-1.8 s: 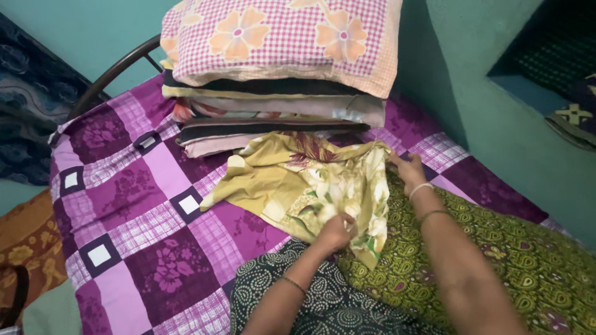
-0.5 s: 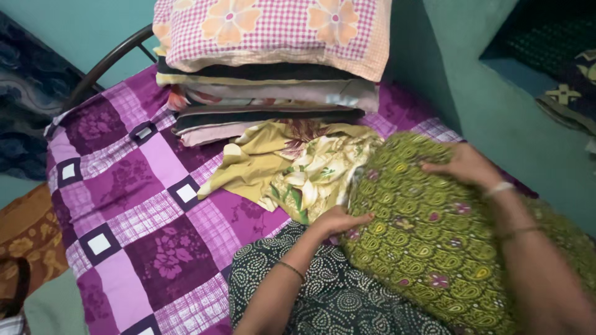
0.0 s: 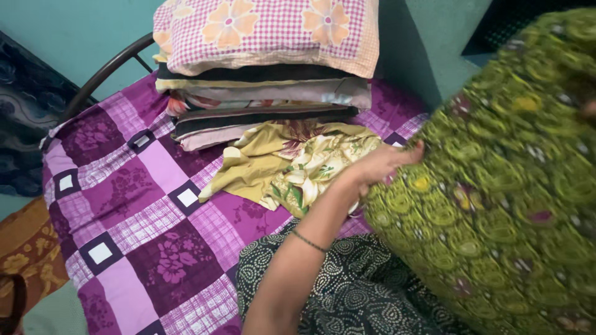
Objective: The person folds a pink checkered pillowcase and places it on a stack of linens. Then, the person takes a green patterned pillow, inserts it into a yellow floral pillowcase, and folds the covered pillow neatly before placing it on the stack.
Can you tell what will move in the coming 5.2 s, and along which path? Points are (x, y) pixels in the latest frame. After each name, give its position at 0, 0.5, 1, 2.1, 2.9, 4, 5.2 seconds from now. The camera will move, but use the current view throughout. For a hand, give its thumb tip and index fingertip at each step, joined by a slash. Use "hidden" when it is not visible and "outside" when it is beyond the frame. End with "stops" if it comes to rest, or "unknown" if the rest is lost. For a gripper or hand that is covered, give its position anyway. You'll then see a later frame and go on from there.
green patterned pillow: (498, 191) (441, 219) (442, 205) (478, 237) (444, 229) (439, 216) (426, 223)
yellow floral pillowcase: (289, 166) (289, 166) (289, 166) (289, 166) (292, 171) (276, 156) (286, 160)
left hand: (417, 149)/(406, 170) (364, 192)/(342, 171) (351, 154)/(338, 143) (357, 155)/(354, 152) (317, 189)/(305, 173) (318, 175)/(318, 139) (347, 159)/(353, 142)
right hand: (506, 123)/(537, 94) (436, 133)/(442, 120) (436, 142)/(422, 112) (366, 199)/(376, 184) (402, 171)/(414, 159) (355, 179)/(365, 178) (368, 180)/(358, 154)

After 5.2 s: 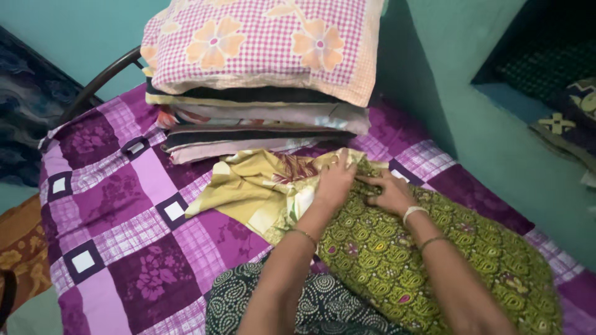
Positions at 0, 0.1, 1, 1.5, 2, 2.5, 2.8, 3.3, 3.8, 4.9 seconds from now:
green patterned pillow: (424, 256) (426, 250) (446, 233) (454, 231) (438, 242) (459, 228) (543, 167) (421, 215) (417, 226) (406, 236)
yellow floral pillowcase: (270, 189) (273, 188) (325, 170) (317, 184) (322, 190) (318, 175) (343, 100) (314, 170) (325, 171) (311, 171)
left hand: (345, 179)/(353, 161) (347, 166)/(346, 148) (329, 217)/(321, 209) (380, 237)/(381, 228) (375, 266)/(364, 249) (365, 257)/(365, 229) (334, 161)/(318, 150) (333, 204)/(318, 196) (364, 204)/(339, 178) (370, 142)/(364, 143)
right hand: (365, 204)/(357, 175) (371, 201)/(359, 179) (357, 265)/(343, 220) (374, 205)/(375, 195) (420, 179)/(436, 163) (428, 155)/(439, 140) (461, 157)/(433, 140) (369, 231)/(346, 207) (383, 236)/(371, 216) (381, 194)/(388, 197)

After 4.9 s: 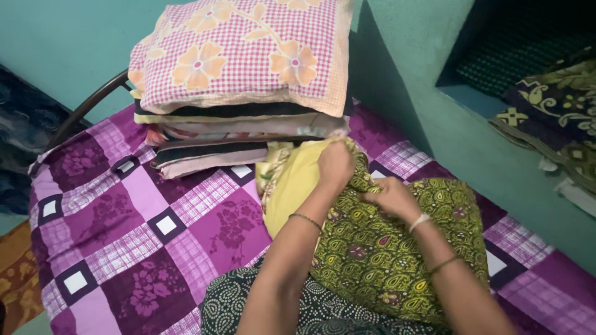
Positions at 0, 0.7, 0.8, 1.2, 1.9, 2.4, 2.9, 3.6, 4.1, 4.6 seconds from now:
green patterned pillow: (391, 237) (420, 238) (419, 241) (420, 227) (432, 225) (418, 244) (437, 245) (428, 234) (432, 251) (422, 246)
yellow floral pillowcase: (298, 181) (345, 185) (344, 182) (342, 173) (325, 194) (326, 202) (335, 188) (322, 201) (335, 198) (333, 202)
left hand: (352, 151)/(347, 152) (330, 243)/(325, 226) (321, 227)/(318, 222) (326, 213)/(315, 208) (393, 221)/(379, 195) (361, 257)/(350, 204) (359, 258)/(335, 196) (361, 232)/(344, 211) (393, 210)/(396, 206) (387, 232)/(366, 208)
right hand: (364, 199)/(372, 202) (362, 243)/(371, 222) (343, 277)/(344, 227) (352, 222)/(338, 207) (384, 228)/(378, 215) (397, 182)/(419, 157) (396, 165)/(405, 148) (381, 289)/(378, 273) (397, 210)/(398, 201) (396, 186)/(419, 177)

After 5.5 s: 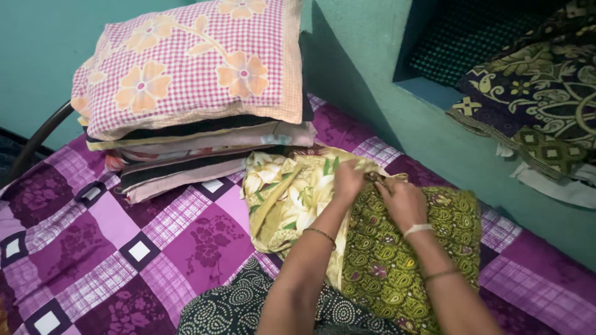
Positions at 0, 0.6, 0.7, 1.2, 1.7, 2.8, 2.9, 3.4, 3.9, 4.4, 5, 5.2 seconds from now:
green patterned pillow: (396, 242) (423, 245) (427, 246) (437, 229) (409, 237) (389, 267) (383, 273) (383, 280) (386, 277) (395, 245) (414, 226) (421, 227)
yellow floral pillowcase: (298, 200) (358, 167) (357, 169) (358, 167) (301, 216) (288, 220) (281, 224) (278, 230) (280, 229) (321, 166) (326, 168) (328, 167)
left hand: (365, 170)/(368, 170) (355, 222)/(351, 209) (357, 233)/(347, 221) (345, 212)/(349, 216) (385, 245)/(371, 226) (364, 184)/(350, 177) (366, 166)/(354, 163) (343, 175)/(338, 170) (363, 167)/(349, 160) (400, 203)/(386, 194) (338, 248)/(331, 246) (340, 240)/(339, 241)
right hand: (378, 188)/(387, 189) (403, 195)/(412, 183) (366, 237)/(381, 209) (381, 225)/(377, 209) (334, 245)/(335, 245) (358, 210)/(366, 205) (358, 214)/(357, 210) (361, 224)/(355, 218) (369, 208)/(356, 202) (419, 177)/(428, 168) (362, 300)/(352, 245) (363, 257)/(355, 236)

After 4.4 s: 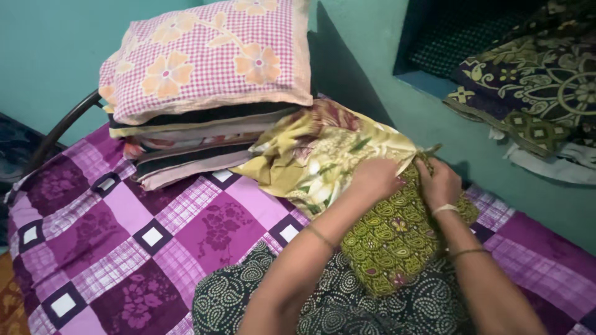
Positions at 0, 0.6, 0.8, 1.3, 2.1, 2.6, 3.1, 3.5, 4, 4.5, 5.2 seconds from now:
green patterned pillow: (396, 228) (413, 207) (420, 207) (421, 208) (413, 229) (387, 237) (384, 247) (383, 256) (432, 258) (420, 255) (386, 278)
yellow floral pillowcase: (326, 154) (330, 159) (332, 159) (332, 158) (364, 100) (359, 157) (365, 162) (371, 168) (377, 178) (367, 177) (365, 182)
left hand: (400, 185)/(387, 178) (342, 235)/(335, 234) (343, 228)/(343, 230) (342, 213)/(341, 202) (387, 193)/(366, 141) (336, 199)/(338, 191) (315, 211)/(320, 202) (313, 207)/(311, 198) (356, 234)/(354, 214) (402, 245)/(387, 213) (431, 271)/(429, 241)
right hand: (417, 163)/(426, 156) (365, 276)/(356, 226) (366, 237)/(359, 218) (353, 226)/(336, 194) (438, 178)/(435, 152) (429, 202)/(434, 175) (445, 195)/(427, 185) (372, 248)/(361, 223) (352, 241)/(345, 229) (446, 176)/(447, 170) (412, 203)/(406, 189)

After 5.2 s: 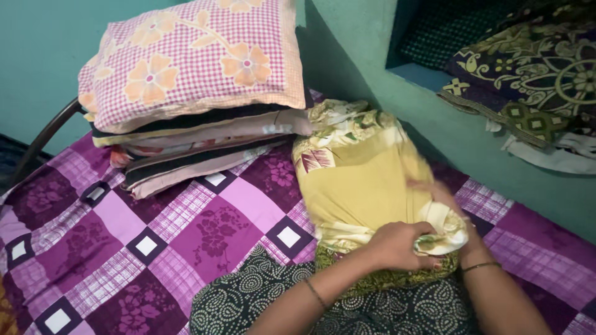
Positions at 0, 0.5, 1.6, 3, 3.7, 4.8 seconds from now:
green patterned pillow: (391, 274) (455, 200) (401, 232) (361, 221) (358, 230) (371, 208)
yellow floral pillowcase: (365, 177) (365, 104) (365, 154) (270, 192) (266, 194) (291, 184)
left hand: (437, 267)/(434, 235) (360, 219)/(355, 184) (350, 222)/(343, 205) (337, 198)/(324, 193) (345, 152)/(345, 154) (318, 234)/(315, 238)
right hand: (415, 197)/(408, 183) (355, 153)/(340, 121) (429, 175)/(431, 161) (374, 171)/(393, 157) (357, 178)/(362, 171) (352, 248)/(343, 210)

